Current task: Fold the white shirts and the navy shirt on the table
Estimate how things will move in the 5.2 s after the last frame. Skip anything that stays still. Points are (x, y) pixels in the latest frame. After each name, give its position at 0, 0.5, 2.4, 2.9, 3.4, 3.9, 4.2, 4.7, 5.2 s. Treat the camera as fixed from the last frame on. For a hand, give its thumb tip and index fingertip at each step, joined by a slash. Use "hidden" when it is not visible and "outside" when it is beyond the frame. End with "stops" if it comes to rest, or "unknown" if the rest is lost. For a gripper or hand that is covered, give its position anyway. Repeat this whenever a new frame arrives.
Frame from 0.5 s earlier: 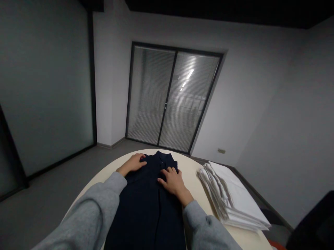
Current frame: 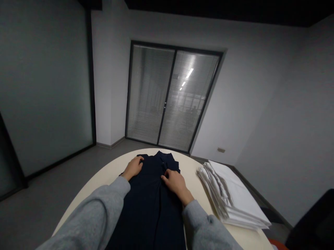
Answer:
navy polo shirt: (150, 200) (153, 197) (154, 217) (160, 220) (160, 220) (155, 207) (152, 196) stops
left hand: (141, 163)/(144, 160) (120, 150)/(118, 145) outside outside/(129, 225) outside/(126, 226) (185, 185)/(181, 176) (180, 186)/(179, 179) (169, 165)/(173, 168) (176, 182)/(176, 169)
right hand: (163, 176)/(166, 177) (192, 172)/(189, 171) (179, 187)/(185, 179) outside unknown

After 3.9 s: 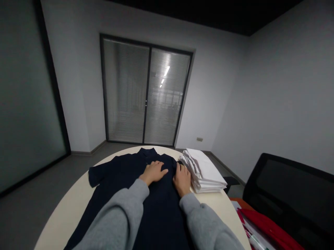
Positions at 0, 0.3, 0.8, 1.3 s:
navy polo shirt: (142, 194) (139, 187) stops
left hand: (166, 170)/(164, 164) (163, 173)/(162, 167) (151, 156)/(157, 159) (160, 170)/(159, 159)
right hand: (178, 174)/(177, 162) (180, 174)/(178, 163) (163, 163)/(160, 160) (170, 175)/(173, 165)

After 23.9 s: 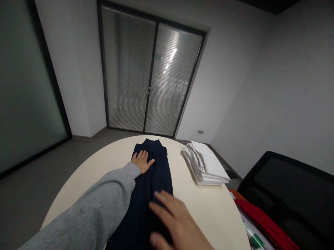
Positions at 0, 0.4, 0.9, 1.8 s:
navy polo shirt: (148, 188) (148, 188) (150, 175) (150, 175)
left hand: (154, 159)/(149, 153) (152, 158)/(151, 154) (143, 144)/(145, 145) (143, 146)/(144, 144)
right hand: (155, 211)/(152, 189) (153, 159)/(155, 153) (158, 145)/(159, 148) (163, 148)/(162, 147)

